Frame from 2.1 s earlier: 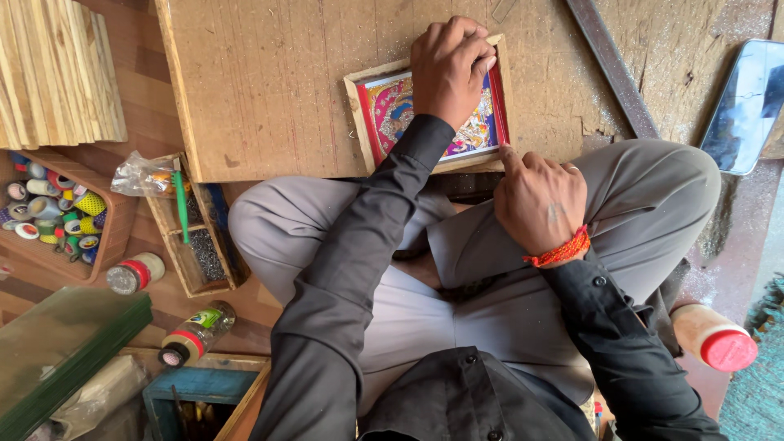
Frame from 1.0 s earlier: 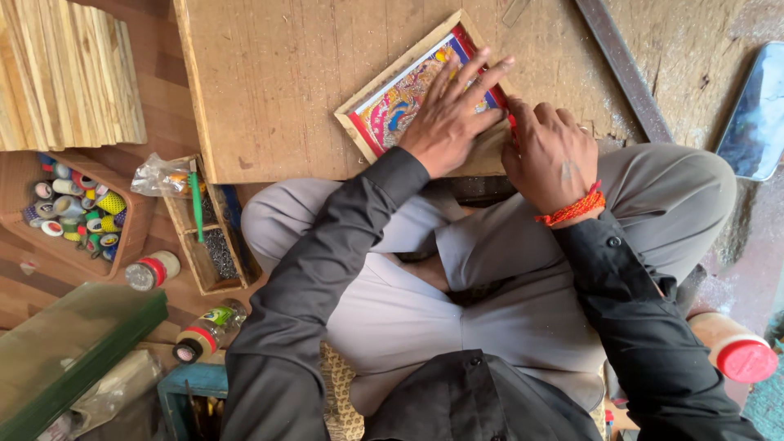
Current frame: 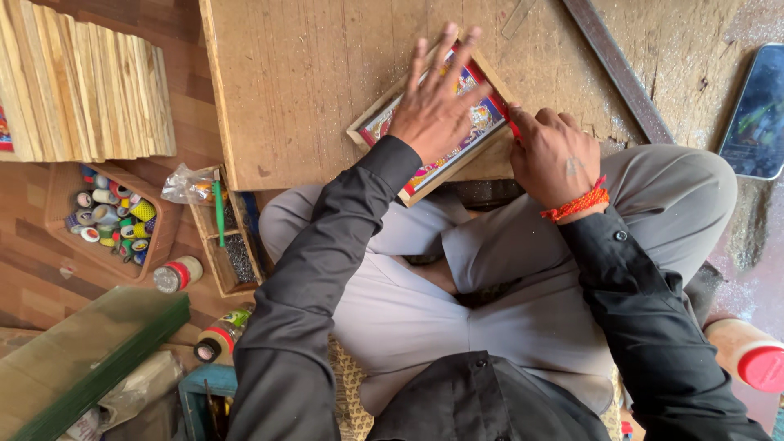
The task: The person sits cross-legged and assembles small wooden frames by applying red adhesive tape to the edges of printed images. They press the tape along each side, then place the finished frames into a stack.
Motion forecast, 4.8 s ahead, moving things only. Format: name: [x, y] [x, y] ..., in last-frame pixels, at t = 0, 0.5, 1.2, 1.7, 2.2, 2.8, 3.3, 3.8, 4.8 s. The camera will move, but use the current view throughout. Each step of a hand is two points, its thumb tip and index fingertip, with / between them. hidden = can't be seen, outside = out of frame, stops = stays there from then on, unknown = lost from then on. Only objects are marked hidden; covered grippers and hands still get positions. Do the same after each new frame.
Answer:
wooden frame with deity print: [434, 120] [431, 118] [430, 123] [428, 117] [425, 114] [423, 113] [425, 113] [429, 117] outside
red tape roll: [521, 140] [516, 137] [520, 136] [522, 137] [523, 142] [524, 148] [530, 148] [539, 128] [547, 109]
small clear glass strip: [519, 17] [519, 17] hidden hidden [491, 129] [495, 127] [533, 67] stops
left hand: [464, 111]/[482, 93] [438, 81]/[445, 53] [488, 51]/[492, 29] [518, 39]/[509, 26] [474, 129]/[489, 112] [481, 123]/[495, 108] [503, 104]/[501, 90] [487, 153]/[484, 121] outside
right hand: [519, 141]/[510, 104] [515, 143]/[508, 106] [518, 141]/[509, 104] [518, 140]/[509, 104] [517, 141]/[508, 104] [522, 148]/[509, 103] [526, 145]/[534, 108] [540, 123]/[563, 82] [547, 102]/[584, 54]

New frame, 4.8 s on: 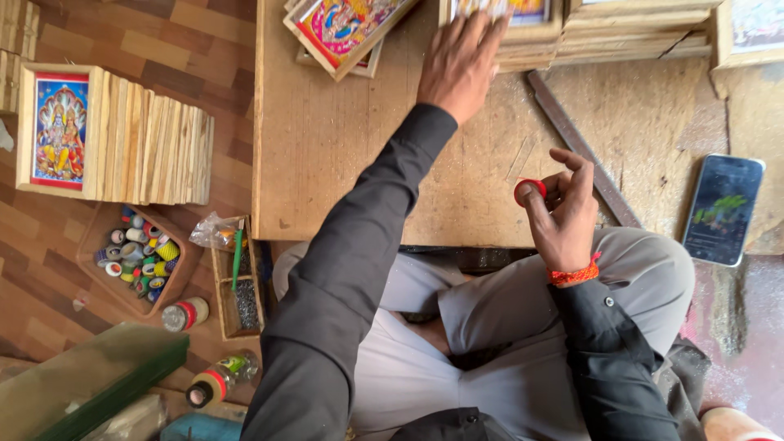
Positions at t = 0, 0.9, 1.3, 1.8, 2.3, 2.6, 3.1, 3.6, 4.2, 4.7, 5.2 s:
wooden frame with deity print: [502, 9] [422, 143] [425, 186] [415, 185] [415, 185] [421, 194] [419, 182] stops
red tape roll: [529, 192] [573, 177] [579, 173] [500, 201] [502, 204] [506, 206] [499, 201] [497, 204] stops
left hand: [485, 53]/[497, 18] [364, 159]/[365, 162] [372, 221]/[380, 215] [491, 218]/[494, 205] [471, 182]/[471, 182] [453, 134]/[446, 133] [453, 131]/[448, 129] [452, 130]/[447, 132] [448, 127]/[444, 117] [446, 157]/[453, 141] [452, 187]/[482, 189]
right hand: [529, 187]/[558, 153] [577, 169]/[626, 144] [582, 166]/[625, 141] [493, 204]/[519, 159] [517, 213]/[508, 191] [501, 214]/[503, 208] [498, 207]/[487, 189] [490, 213]/[480, 191] [489, 210]/[485, 177] [490, 218]/[487, 173] [495, 219]/[487, 176]

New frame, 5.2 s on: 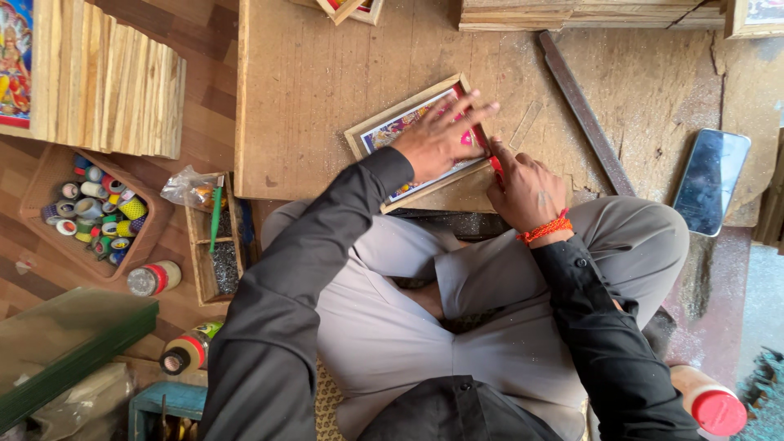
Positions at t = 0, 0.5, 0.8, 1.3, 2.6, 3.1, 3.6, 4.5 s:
red tape roll: [500, 173] [497, 168] hidden hidden [501, 177] [501, 181] [505, 180] [528, 148]
small clear glass strip: [527, 124] [527, 124] hidden hidden [475, 161] [555, 114] stops
left hand: [452, 149]/[482, 152] [446, 103]/[453, 87] [534, 124]/[517, 105] [531, 118]/[533, 108] [464, 157]/[474, 151] [478, 128]/[480, 121] [452, 154]/[478, 154] [373, 123]/[373, 98]
right hand: [496, 183]/[491, 137] [499, 181]/[493, 140] [503, 187]/[502, 169] [501, 183]/[503, 161] [493, 182]/[492, 136] [494, 185]/[493, 136] [502, 184]/[494, 137] [527, 141]/[568, 97]

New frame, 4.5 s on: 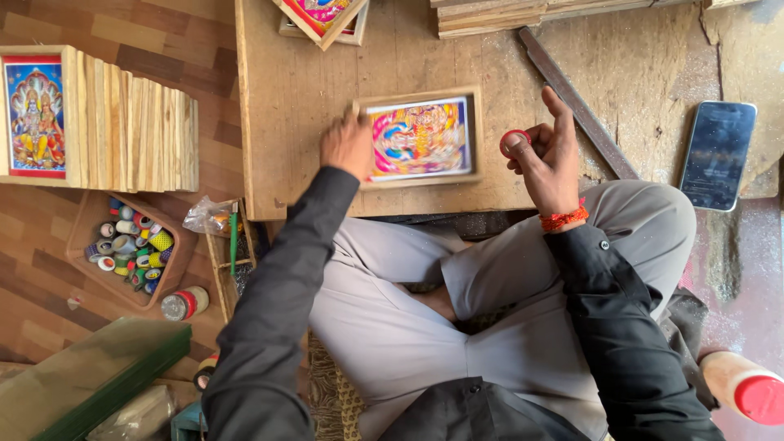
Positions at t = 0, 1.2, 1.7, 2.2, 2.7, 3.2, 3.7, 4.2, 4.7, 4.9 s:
wooden frame with deity print: [418, 138] [430, 151] stops
red tape roll: [514, 145] hidden hidden [501, 181] [502, 189] [503, 189] [504, 185] hidden hidden hidden
small clear glass strip: [543, 108] [543, 108] [543, 108] [543, 108] [543, 108] [543, 108] [542, 98] [541, 87] [482, 173] [482, 174]
left hand: [365, 138]/[363, 115] [471, 107]/[465, 107] [470, 105]/[464, 109] [465, 102]/[451, 87] [490, 150]/[480, 79] [489, 145]/[481, 70] [485, 92]/[490, 70] [543, 105]/[524, 104] [474, 170]/[480, 157] [479, 173]/[485, 160]
right hand: [512, 138]/[548, 90] [501, 181]/[499, 169] [501, 188]/[494, 168] [496, 188]/[495, 159] [494, 198]/[496, 153] [497, 197]/[499, 151] [496, 193]/[502, 148] [501, 193]/[506, 163] [505, 187]/[506, 148] [505, 187]/[506, 151]

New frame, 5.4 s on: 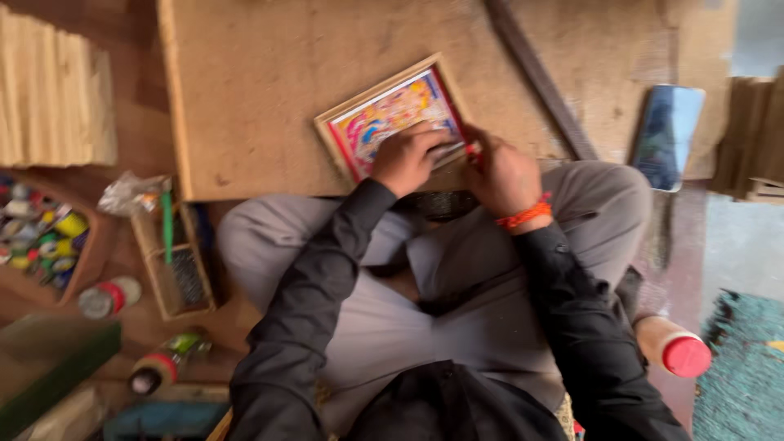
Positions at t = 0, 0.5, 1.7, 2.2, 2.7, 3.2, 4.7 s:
wooden frame with deity print: [394, 124] [384, 126] [394, 126] [398, 137] [353, 82] outside outside
wooden frame with deity print: outside outside outside outside outside outside [406, 151]
red tape roll: [474, 154] [475, 165] [487, 163] [549, 150] [543, 149] [549, 145] [564, 150]
small clear glass strip: [448, 149] [449, 150] [500, 75] stops
left hand: [437, 152]/[448, 140] [433, 153]/[447, 145] [470, 139]/[453, 128] [460, 138]/[451, 128] [352, 140]/[349, 124] outside [342, 152]/[351, 139]
right hand: [471, 162]/[470, 128] [475, 162]/[469, 126] [483, 162]/[485, 155] [550, 147]/[557, 135] [540, 145]/[550, 128] [533, 144]/[544, 125] [551, 150]/[594, 103]

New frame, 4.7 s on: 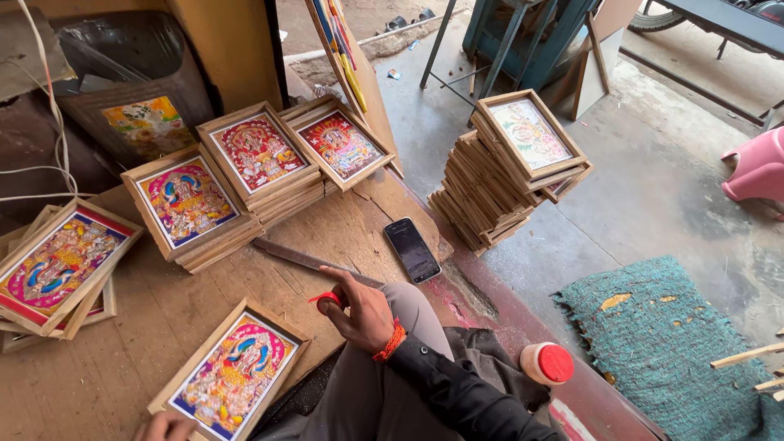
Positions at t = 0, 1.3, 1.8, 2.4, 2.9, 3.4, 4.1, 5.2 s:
wooden frame with deity print: [233, 375] [228, 362] [228, 362] [190, 377] [182, 380] [184, 380] [195, 378] [222, 352]
red tape roll: [330, 301] [294, 371] [303, 348] hidden hidden hidden [301, 340] [299, 336]
left hand: [192, 414]/[196, 396] [288, 349]/[302, 351] [227, 326]/[220, 329] [232, 310]/[223, 313] [240, 310]/[234, 314] [232, 309]/[218, 306] [247, 337]/[233, 313] [283, 281]/[276, 277]
right hand: [322, 306]/[324, 268] [299, 372]/[289, 360] [302, 356]/[306, 352] [299, 345]/[292, 338] [303, 348]/[281, 335] [299, 346]/[281, 330] [302, 348]/[283, 321] [308, 344]/[287, 320]

